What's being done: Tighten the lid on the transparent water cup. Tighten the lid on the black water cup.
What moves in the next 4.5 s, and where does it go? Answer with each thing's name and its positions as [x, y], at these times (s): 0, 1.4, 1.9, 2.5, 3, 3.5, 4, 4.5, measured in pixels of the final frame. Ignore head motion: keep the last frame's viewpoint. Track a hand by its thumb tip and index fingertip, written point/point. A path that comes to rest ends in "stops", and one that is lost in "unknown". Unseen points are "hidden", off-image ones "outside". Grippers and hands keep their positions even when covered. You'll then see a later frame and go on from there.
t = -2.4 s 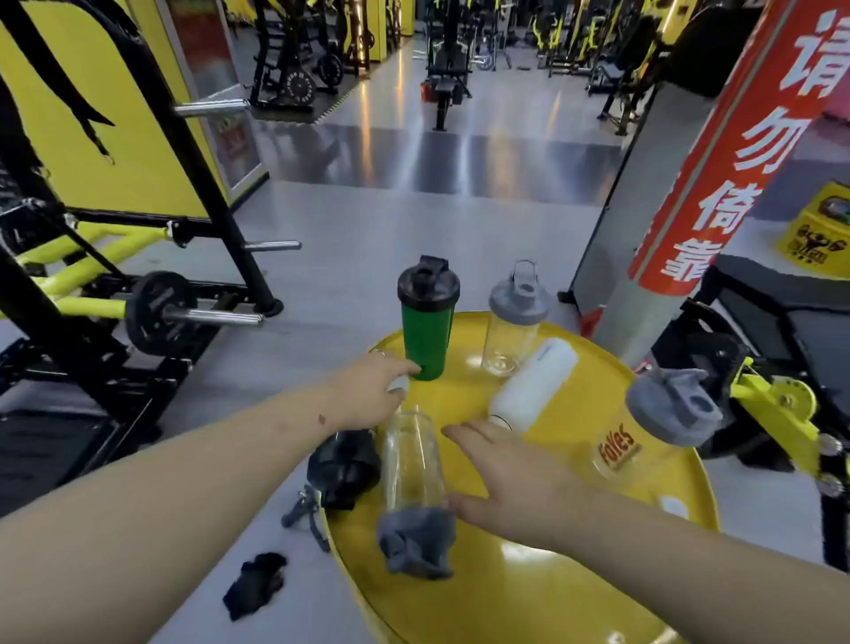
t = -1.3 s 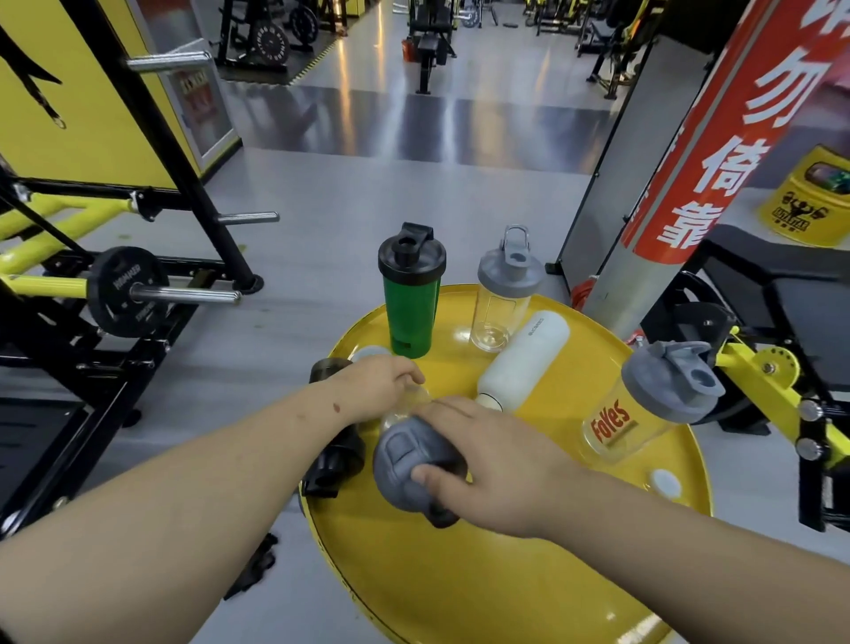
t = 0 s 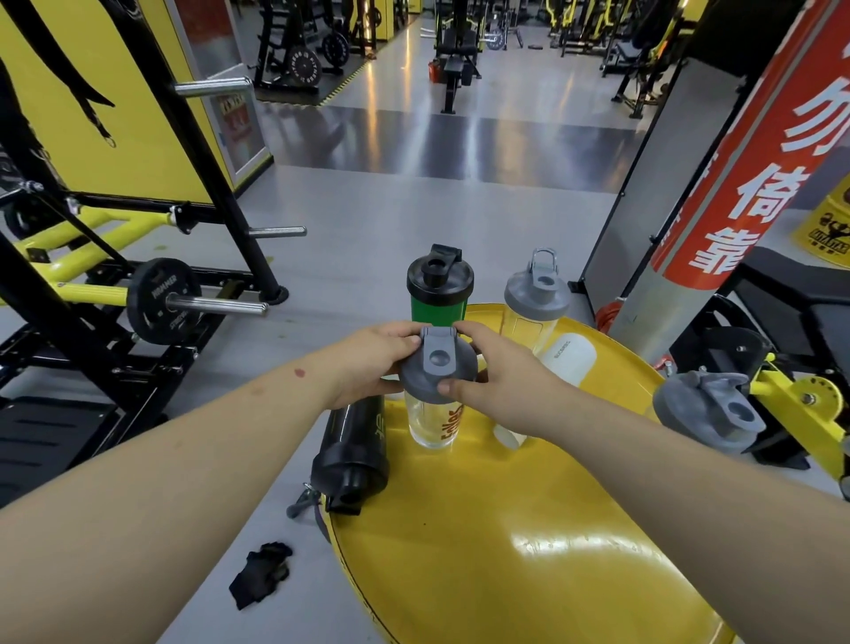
black shaker bottle: [353, 449] [353, 449] [353, 449] [353, 449] [349, 445] [355, 491] [530, 530] [538, 468]
left hand: [417, 336]/[441, 332] [423, 429]/[430, 350] [419, 429]/[425, 350] [373, 400]/[387, 339] [368, 391]/[371, 374] [361, 418]/[366, 414] [482, 515]/[505, 488] [550, 501]/[540, 416]
right hand: [438, 384]/[450, 322] [443, 421]/[450, 349] [449, 428]/[447, 353] [459, 447]/[469, 381] [343, 520]/[364, 427] [350, 556]/[354, 451] [536, 496]/[501, 480] [560, 455]/[542, 419]

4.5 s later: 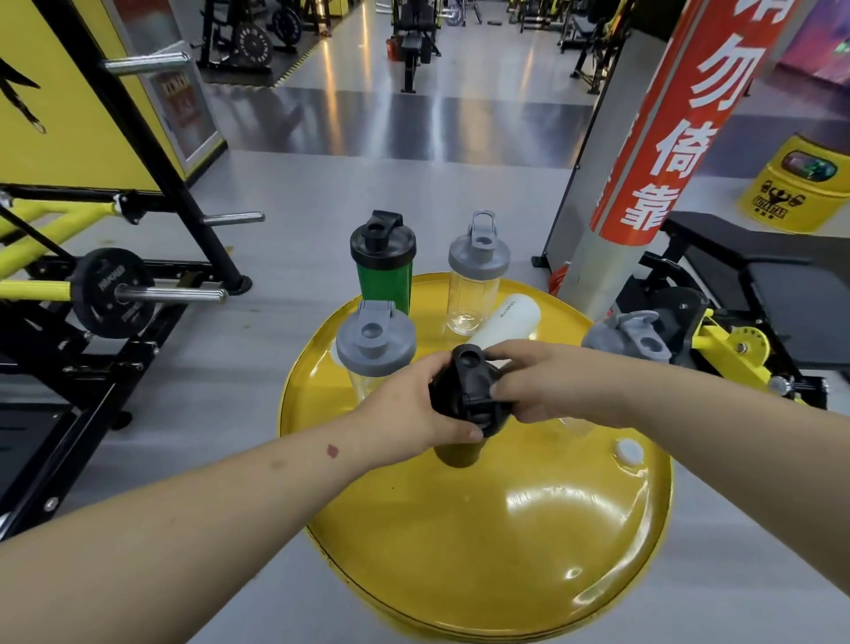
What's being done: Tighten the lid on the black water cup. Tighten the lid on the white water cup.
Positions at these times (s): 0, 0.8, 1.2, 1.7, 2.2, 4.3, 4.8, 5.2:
black shaker bottle: [466, 404] [475, 397] [480, 407] [483, 406] [477, 390] [471, 376] stops
left hand: [482, 436]/[475, 362] [468, 431]/[474, 358] [475, 433]/[466, 353] [478, 413]/[465, 352] [478, 407]/[471, 343] [453, 326]/[431, 337] unknown
right hand: [491, 394]/[478, 366] [499, 408]/[475, 359] [502, 434]/[468, 370] [499, 418]/[486, 348] [498, 414]/[482, 342] [514, 284]/[521, 286] [530, 300]/[535, 298] [533, 302]/[532, 300]

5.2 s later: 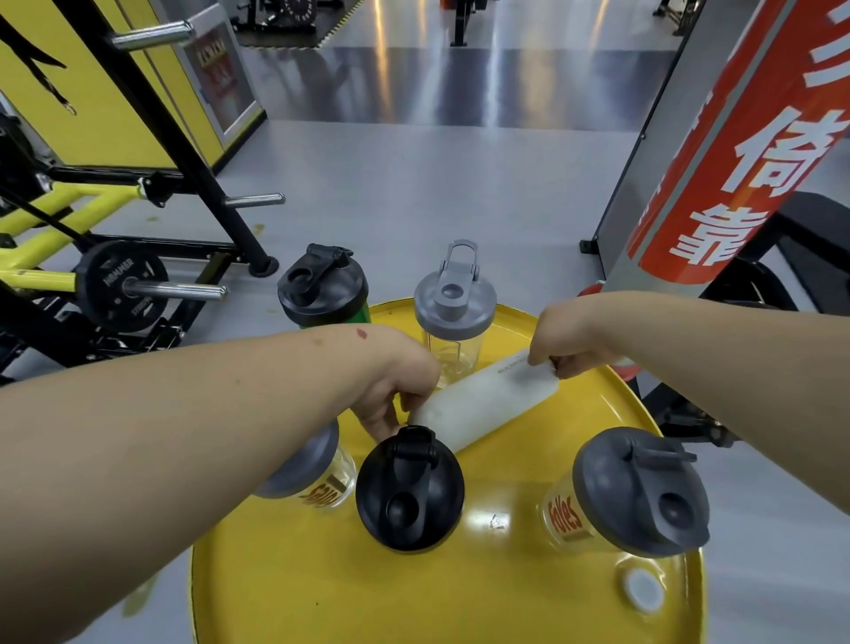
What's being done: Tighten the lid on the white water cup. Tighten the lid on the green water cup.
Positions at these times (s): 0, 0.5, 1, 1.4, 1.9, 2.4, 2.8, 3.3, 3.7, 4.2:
white water bottle: [485, 401] [494, 392] [520, 384] [545, 389] [552, 389] [566, 382] [562, 379] [533, 344] [528, 335] [531, 332]
green shaker with black lid: [325, 289] [325, 289] [325, 289] [325, 289] [325, 289] [338, 330] [346, 327] stops
right hand: [532, 357]/[536, 347] [538, 380]/[546, 362] [546, 386]/[549, 358] [539, 384]/[509, 334] [544, 383]/[545, 343] [563, 341]/[602, 321] [564, 322]/[595, 311] [555, 297]/[584, 288] [547, 288]/[577, 280] [540, 282]/[568, 264]

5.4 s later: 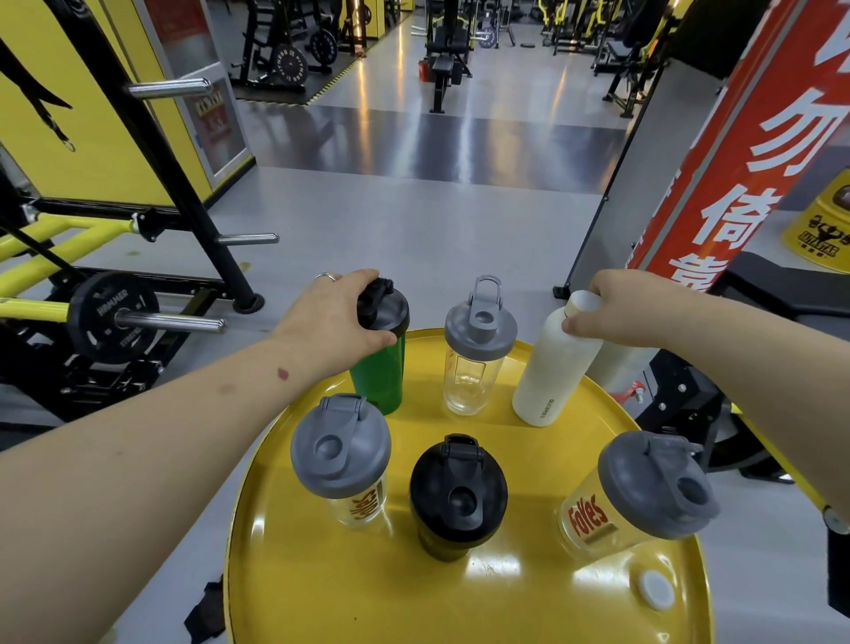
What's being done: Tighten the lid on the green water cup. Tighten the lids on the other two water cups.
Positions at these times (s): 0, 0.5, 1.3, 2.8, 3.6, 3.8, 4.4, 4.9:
clear Foyes shaker with gray lid: [345, 461] [345, 461] [345, 461] [346, 477] [341, 480] [344, 476] [341, 482] [337, 481]
black shaker bottle: [458, 497] [458, 497] [458, 497] [452, 490] [471, 485] [470, 485] [462, 484] [461, 481]
clear shaker with gray loop lid: [477, 352] [469, 358] [461, 361] [468, 355] stops
left hand: [396, 336]/[374, 270] [394, 352]/[374, 271] [394, 355]/[374, 270] [350, 507]/[379, 388] [346, 520]/[360, 395] [347, 516]/[361, 383] [353, 518]/[367, 377] [349, 505]/[372, 387]
right hand: [561, 319]/[594, 308] [462, 359]/[464, 298] [463, 363]/[471, 313] [463, 534]/[465, 442] [485, 527]/[473, 419] [482, 521]/[471, 418] [473, 526]/[463, 409] [471, 511]/[466, 416]

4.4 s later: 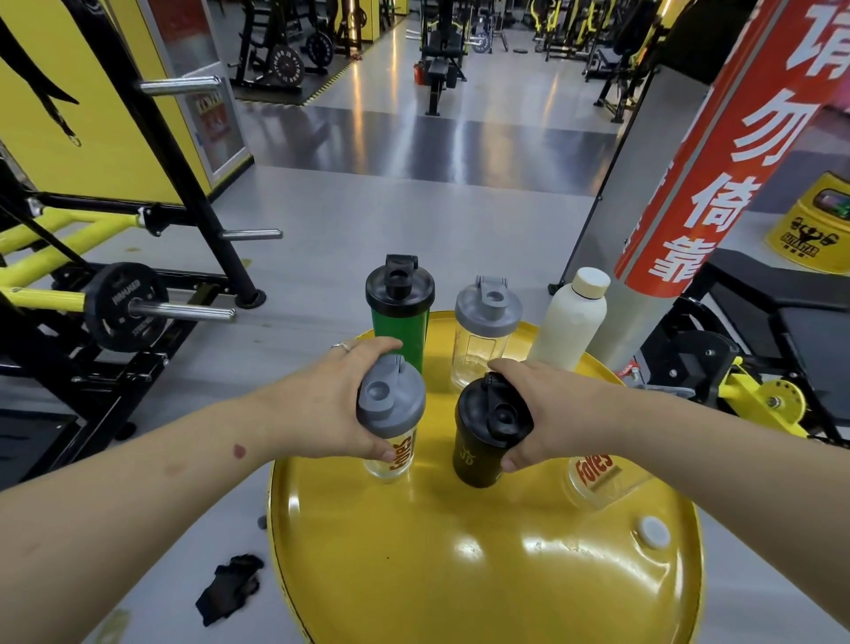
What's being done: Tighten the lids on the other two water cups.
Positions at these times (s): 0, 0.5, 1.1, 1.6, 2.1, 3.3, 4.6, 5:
clear Foyes shaker with gray lid: [392, 417] [389, 416] [389, 418] [434, 400] stops
black shaker bottle: [489, 429] [489, 425] [481, 432] [504, 450] [504, 450] [513, 442] [487, 430] [487, 430]
green shaker with black lid: [400, 309] [400, 309] [400, 309] [400, 309] [400, 309] [400, 309] [400, 309] [416, 325]
clear Foyes shaker with gray lid: [602, 477] [602, 477] [602, 477] [602, 477] [602, 477] [601, 433] stops
left hand: [396, 456]/[402, 338] [391, 446]/[407, 347] [393, 450]/[410, 350] [445, 439]/[456, 325] [584, 457]/[589, 354] [525, 460]/[525, 380] [515, 343]/[505, 279] [424, 320]/[419, 250]
right hand: [498, 465]/[485, 370] [496, 453]/[487, 376] [490, 468]/[485, 380] [542, 439]/[520, 335] [689, 488]/[623, 352] [636, 460]/[607, 377] [666, 390]/[610, 323] [539, 327]/[535, 264]

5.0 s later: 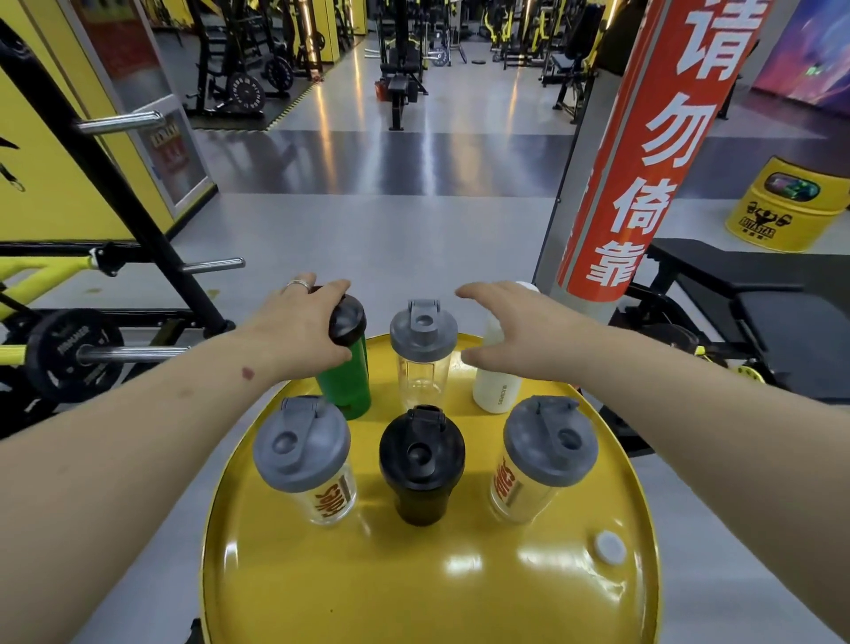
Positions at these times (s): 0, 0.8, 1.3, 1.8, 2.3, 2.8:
clear Foyes shaker with gray lid: [309, 459] [309, 459] [309, 459] [309, 459] [327, 464] [331, 458]
green shaker with black lid: [344, 359] [342, 355] [341, 355] [330, 347] stops
left hand: [349, 353]/[342, 281] [345, 352]/[339, 282] [346, 353]/[337, 276] [356, 366]/[335, 314] [319, 495]/[349, 405] [327, 487]/[350, 397]
right hand: [462, 352]/[458, 286] [418, 360]/[409, 295] [419, 363]/[407, 293] [503, 292]/[473, 259] [502, 305]/[505, 284] [506, 302]/[510, 280]

